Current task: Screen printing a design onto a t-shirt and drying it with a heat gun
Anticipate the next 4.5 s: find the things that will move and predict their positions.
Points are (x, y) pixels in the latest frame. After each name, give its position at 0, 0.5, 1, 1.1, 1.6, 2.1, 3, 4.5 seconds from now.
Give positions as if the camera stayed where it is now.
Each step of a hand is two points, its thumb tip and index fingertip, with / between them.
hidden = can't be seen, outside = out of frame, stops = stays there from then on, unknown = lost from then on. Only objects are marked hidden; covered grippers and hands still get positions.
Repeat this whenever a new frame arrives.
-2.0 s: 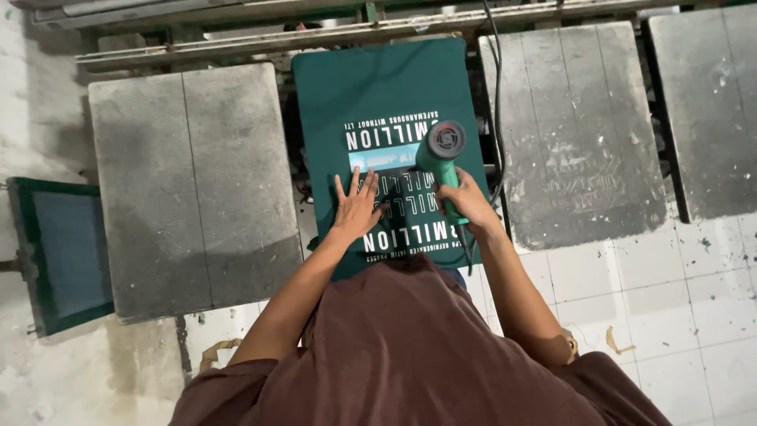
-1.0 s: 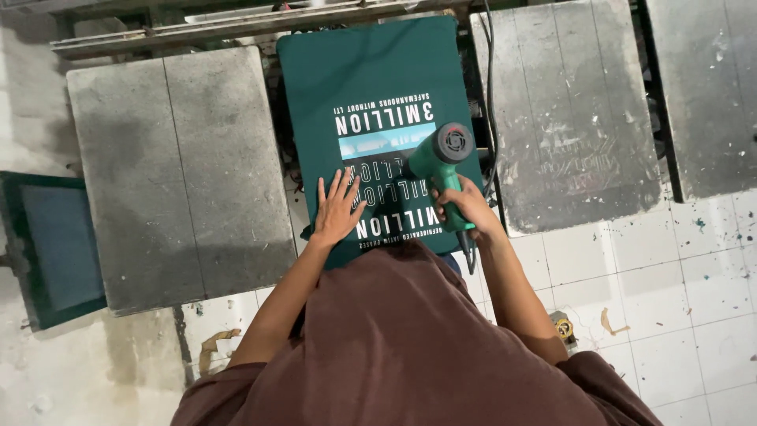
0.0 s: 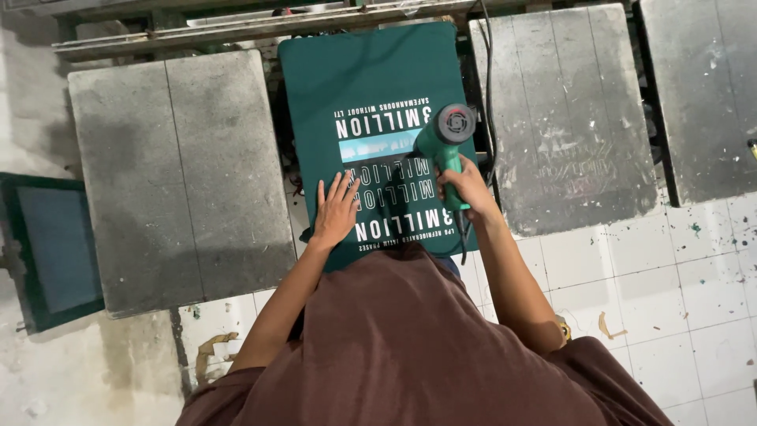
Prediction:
green heat gun: (446, 147) (454, 150) (457, 167) (460, 167) (464, 158) (460, 141) (469, 167) (352, 146)
left hand: (359, 201)/(359, 180) (362, 203)/(359, 180) (366, 206)/(359, 180) (367, 206)/(359, 180) (364, 205)/(359, 180) (359, 202)/(359, 180) (362, 203)/(359, 180) (360, 197)/(336, 185)
right hand: (437, 180)/(437, 165) (443, 183)/(443, 169) (448, 200)/(449, 190) (448, 200)/(450, 188) (456, 190)/(457, 179) (453, 173)/(452, 164) (457, 196)/(459, 185) (362, 182)/(354, 167)

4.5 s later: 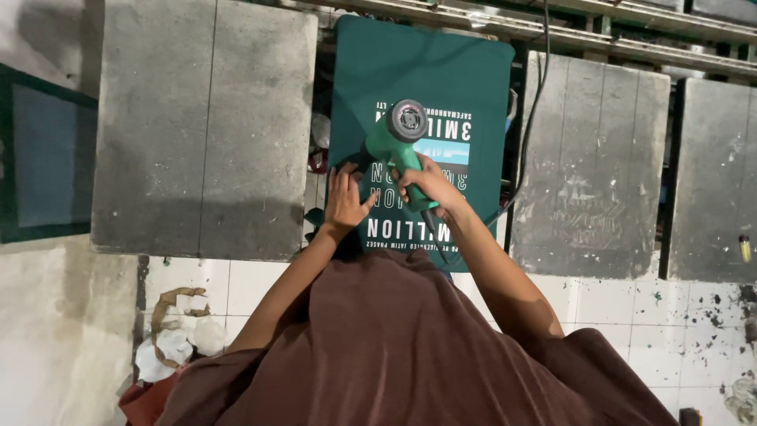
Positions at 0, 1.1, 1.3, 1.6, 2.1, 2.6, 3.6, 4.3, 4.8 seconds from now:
green heat gun: (400, 146) (417, 140) (420, 151) (431, 146) (441, 134) (444, 148) (470, 146) (486, 153) (483, 160)
left hand: (380, 194)/(360, 176) (382, 194)/(361, 159) (375, 191)/(360, 160) (378, 192)/(365, 159) (389, 174)/(383, 139) (393, 181)/(389, 148) outside (378, 311)/(387, 301) (412, 175)/(405, 152)
right hand: (399, 184)/(394, 166) (410, 176)/(407, 160) (415, 186)/(413, 169) (424, 182)/(420, 166) (425, 167)/(427, 154) (433, 183)/(433, 167) (455, 179)/(453, 164) (470, 187)/(471, 167) (472, 194)/(471, 175)

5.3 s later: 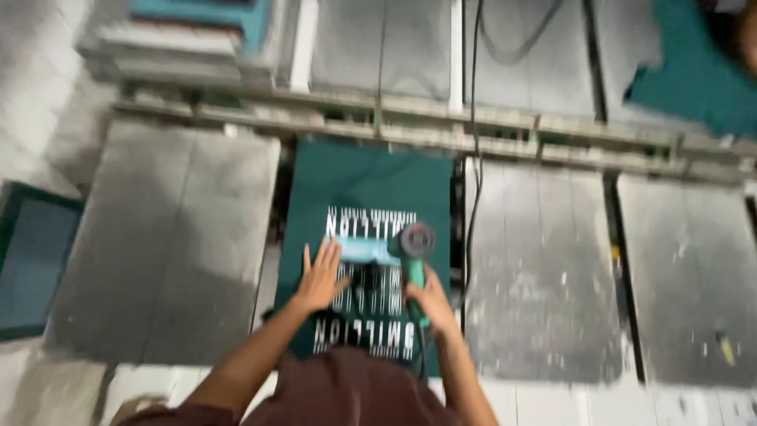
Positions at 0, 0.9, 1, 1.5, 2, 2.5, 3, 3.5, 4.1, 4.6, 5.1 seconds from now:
green heat gun: (413, 260) (412, 270) (413, 272) (408, 254) (416, 256) (431, 262) (434, 263) (437, 256) (442, 263) (437, 240) (438, 231)
left hand: (351, 279)/(340, 247) (351, 282)/(346, 247) (352, 282)/(346, 248) (355, 281)/(349, 245) (376, 288)/(371, 251) (360, 281)/(350, 252) (348, 288)/(335, 259) (349, 284)/(342, 253) (336, 292)/(331, 262) (243, 291)/(209, 276) (228, 285)/(211, 276)
right hand: (405, 290)/(405, 271) (405, 297)/(409, 273) (404, 305)/(405, 286) (400, 284)/(403, 273) (408, 284)/(410, 272) (423, 292)/(419, 278) (419, 299)/(421, 279) (422, 289)/(426, 270) (428, 296)/(431, 277) (426, 272)/(429, 256) (424, 258)/(428, 243)

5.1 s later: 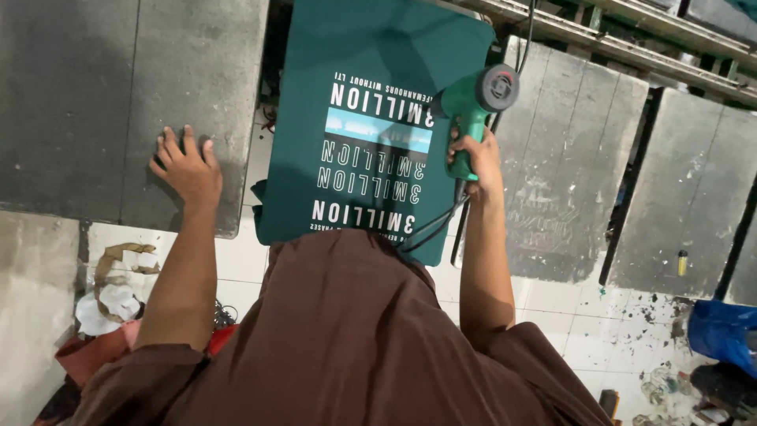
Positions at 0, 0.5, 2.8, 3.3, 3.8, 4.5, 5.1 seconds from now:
green heat gun: (474, 112) (447, 125) (399, 109) (393, 100) (368, 98) (359, 74) (379, 64)
right hand: (450, 144)/(459, 127) (429, 162)/(430, 146) (387, 153)/(388, 128) (379, 143)/(379, 120) (364, 146)/(362, 125) (352, 125)/(351, 102) (368, 116)/(368, 93)

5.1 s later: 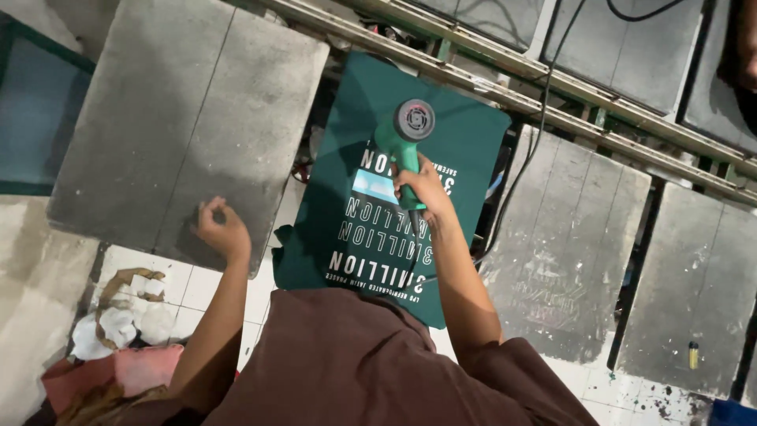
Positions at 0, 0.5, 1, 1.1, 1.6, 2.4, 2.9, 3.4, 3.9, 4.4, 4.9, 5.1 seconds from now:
green heat gun: (406, 142) (420, 162) (455, 170) (453, 172) (479, 173) (493, 190) (480, 226) (467, 257) (467, 290) (458, 311) (446, 327) (439, 333)
left hand: (231, 207)/(231, 204) (375, 188)/(370, 157) (373, 191)/(372, 164) (377, 201)/(381, 181) (392, 235)/(397, 201) (376, 194)/(374, 161) (363, 220)/(361, 186) (354, 248)/(351, 214) (348, 252)/(351, 222) (342, 258)/(346, 228) stops
right hand: (391, 184)/(393, 164) (407, 200)/(410, 176) (433, 203)/(436, 183) (436, 204)/(441, 184) (454, 206)/(460, 190) (467, 218)/(475, 199) (458, 258)/(465, 239) (447, 289)/(454, 268) (443, 319)/(451, 297) (435, 341)/(444, 319) (420, 357)/(432, 334) (417, 365)/(427, 339)

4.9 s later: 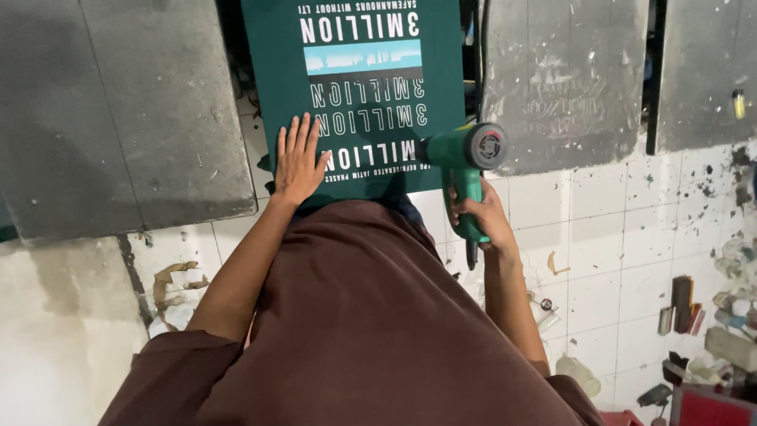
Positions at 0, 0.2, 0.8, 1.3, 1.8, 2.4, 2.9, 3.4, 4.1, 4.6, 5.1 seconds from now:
green heat gun: (466, 168) (461, 178) (442, 196) (433, 176) (417, 189) (399, 185) (382, 173) (365, 188) (352, 165) (346, 165) (345, 135)
left hand: (332, 153)/(319, 120) (333, 154)/(319, 121) (335, 155)/(317, 119) (334, 154)/(319, 120) (329, 150)/(320, 121) (326, 150)/(317, 121) (317, 146)/(309, 117) (287, 140)/(273, 115) (237, 143)/(214, 131) (245, 143)/(213, 130) (269, 148)/(240, 118)
right hand: (450, 209)/(454, 183) (450, 218)/(451, 190) (431, 234)/(429, 209) (419, 213)/(421, 188) (414, 231)/(410, 200) (399, 230)/(392, 200) (382, 217)/(377, 190) (378, 229)/(364, 204) (362, 212)/(350, 182) (359, 210)/(345, 181) (350, 182)/(340, 153)

